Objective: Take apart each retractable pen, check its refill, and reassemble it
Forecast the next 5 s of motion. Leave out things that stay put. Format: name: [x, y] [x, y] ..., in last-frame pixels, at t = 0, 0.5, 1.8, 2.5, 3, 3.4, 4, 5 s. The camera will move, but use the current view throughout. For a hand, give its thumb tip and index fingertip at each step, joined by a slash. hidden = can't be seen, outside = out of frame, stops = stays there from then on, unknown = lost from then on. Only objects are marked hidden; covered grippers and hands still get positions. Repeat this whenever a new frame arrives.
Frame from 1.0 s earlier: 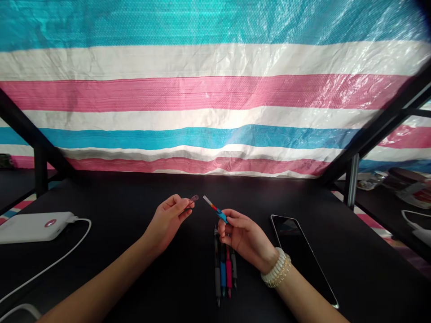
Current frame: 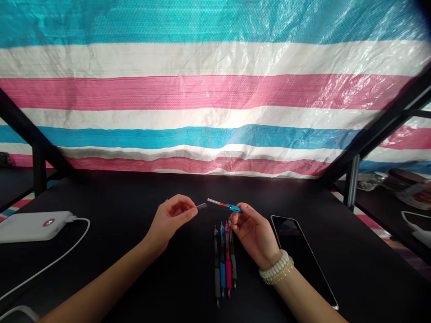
red and clear pen with blue grip: [222, 205] [217, 209] [211, 215] [210, 219] [210, 226] [206, 218] stops
left hand: [198, 209]/[194, 208] [199, 211]/[196, 210] [200, 217]/[204, 213] [201, 221]/[207, 218] [205, 227]/[209, 223] [200, 219]/[204, 218] stops
right hand: [241, 205]/[240, 209] [245, 205]/[244, 208] [230, 217]/[226, 213] [222, 215]/[224, 220] [220, 217]/[226, 243] [223, 218]/[219, 215] [223, 216]/[228, 234] [219, 220]/[230, 240]

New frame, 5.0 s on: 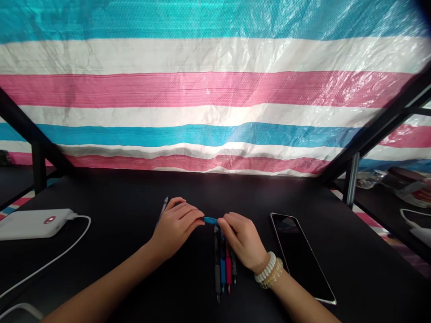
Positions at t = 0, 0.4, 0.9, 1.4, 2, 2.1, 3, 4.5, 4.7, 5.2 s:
red and clear pen with blue grip: [205, 219] [206, 221] [203, 219] [204, 222] [205, 226] [205, 222] [206, 225] [197, 227] [199, 227] [197, 232]
left hand: [203, 218]/[205, 218] [204, 218]/[203, 220] [200, 215]/[199, 219] [201, 217]/[202, 222] [198, 219]/[202, 226] [199, 217]/[200, 224] [200, 219]/[206, 223] [196, 206]/[194, 191] [198, 209]/[193, 195] [200, 214]/[196, 198]
right hand: [219, 217]/[230, 236] [216, 223]/[224, 237] [216, 222]/[220, 231] [216, 218]/[227, 242] [218, 219]/[233, 246] [218, 220]/[227, 241] [219, 223]/[228, 241] [213, 233]/[213, 245] [218, 226]/[215, 240] [218, 227]/[216, 240]

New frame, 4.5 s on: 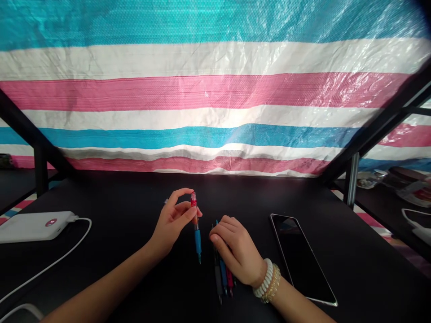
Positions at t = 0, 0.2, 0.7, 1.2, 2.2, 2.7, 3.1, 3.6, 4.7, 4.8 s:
red and clear pen with blue grip: [197, 228] [198, 229] [195, 234] [192, 234] [186, 227] [171, 216] [164, 225] [169, 204] stops
black and clear pen with gray grip: [217, 266] [217, 266] [217, 266] [217, 266] [217, 266] [217, 266] [217, 266] [218, 267] [204, 218] [206, 220]
left hand: [196, 208]/[193, 193] [197, 210]/[193, 196] [200, 215]/[196, 199] [198, 215]/[194, 199] [193, 210]/[190, 196] [179, 203]/[184, 188] [172, 206]/[176, 195] [215, 260]/[221, 260] [200, 216]/[203, 215] [202, 218]/[204, 217]
right hand: [212, 234]/[213, 246] [218, 227]/[215, 241] [217, 228]/[216, 241] [217, 230]/[216, 242] [216, 228]/[217, 242] [216, 229]/[217, 243] [217, 227]/[217, 241] [229, 213]/[223, 223] [216, 224]/[210, 223] [217, 225]/[212, 224]

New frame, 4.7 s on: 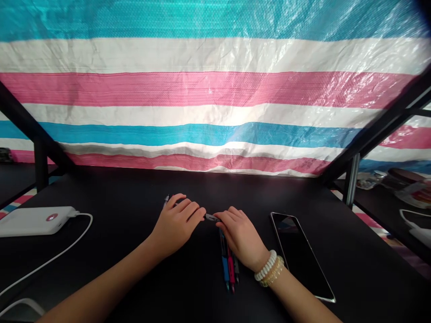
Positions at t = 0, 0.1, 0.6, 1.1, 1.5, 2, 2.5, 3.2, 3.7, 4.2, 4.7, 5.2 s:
black and clear pen with gray grip: [206, 215] [208, 217] [205, 226] [207, 216] [208, 213] [208, 214] [209, 213] [209, 210] [205, 207] [203, 203] [204, 202] [219, 198]
left hand: [202, 214]/[204, 213] [203, 215]/[206, 214] [194, 227]/[197, 235] [201, 216]/[203, 219] [205, 215]/[205, 213] [204, 214]/[205, 213] [204, 215]/[206, 210] [200, 212]/[207, 208] [196, 203]/[185, 184] [188, 195]/[180, 182] [181, 192]/[177, 183] [184, 192]/[180, 194]
right hand: [217, 221]/[212, 220] [218, 222]/[213, 221] [218, 225]/[221, 233] [226, 209]/[227, 228] [225, 209]/[225, 216] [226, 208]/[227, 223] [224, 209]/[226, 220] [226, 209]/[225, 215] [220, 218]/[221, 216] [224, 214]/[224, 215] [226, 211]/[225, 215] [233, 207]/[230, 210]

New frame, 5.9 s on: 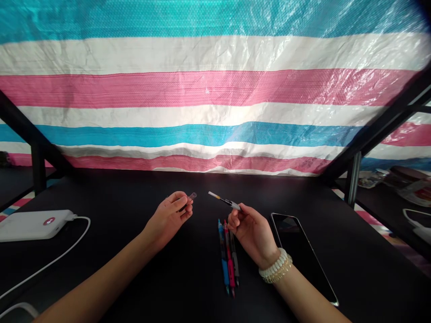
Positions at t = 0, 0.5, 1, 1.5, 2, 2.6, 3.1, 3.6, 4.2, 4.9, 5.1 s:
black and clear pen with gray grip: [224, 200] [225, 202] [222, 205] [217, 208] [211, 213] [210, 216] [208, 214] [207, 210] [210, 217] [209, 223] [209, 224]
left hand: [188, 196]/[185, 198] [194, 203]/[192, 202] [197, 207]/[193, 203] [199, 207]/[195, 205] [201, 214]/[199, 211] [201, 218]/[202, 215] [200, 214]/[201, 211] [196, 209]/[198, 207] [201, 217]/[207, 213] [205, 224]/[210, 222] [207, 226]/[210, 224]
right hand: [240, 203]/[239, 214] [242, 201]/[245, 219] [243, 201]/[248, 220] [246, 202]/[252, 220] [233, 209]/[236, 221] [230, 208]/[236, 230] [232, 207]/[224, 206] [228, 211]/[230, 207] [229, 207]/[238, 231] [224, 212]/[237, 241] [224, 212]/[238, 241]

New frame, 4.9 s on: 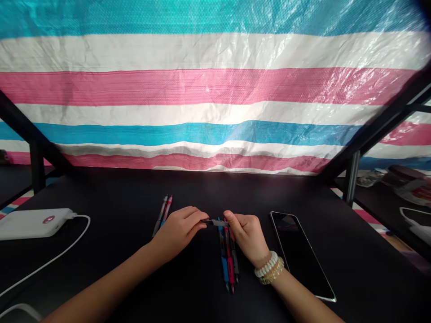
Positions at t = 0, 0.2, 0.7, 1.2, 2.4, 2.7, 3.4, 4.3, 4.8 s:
right hand: [224, 210]/[237, 239] [224, 211]/[237, 239] [223, 211]/[237, 237] [222, 212]/[238, 237] [226, 211]/[238, 238] [225, 212]/[238, 237] [227, 210]/[237, 237] [231, 209]/[243, 234] [233, 209]/[242, 236]

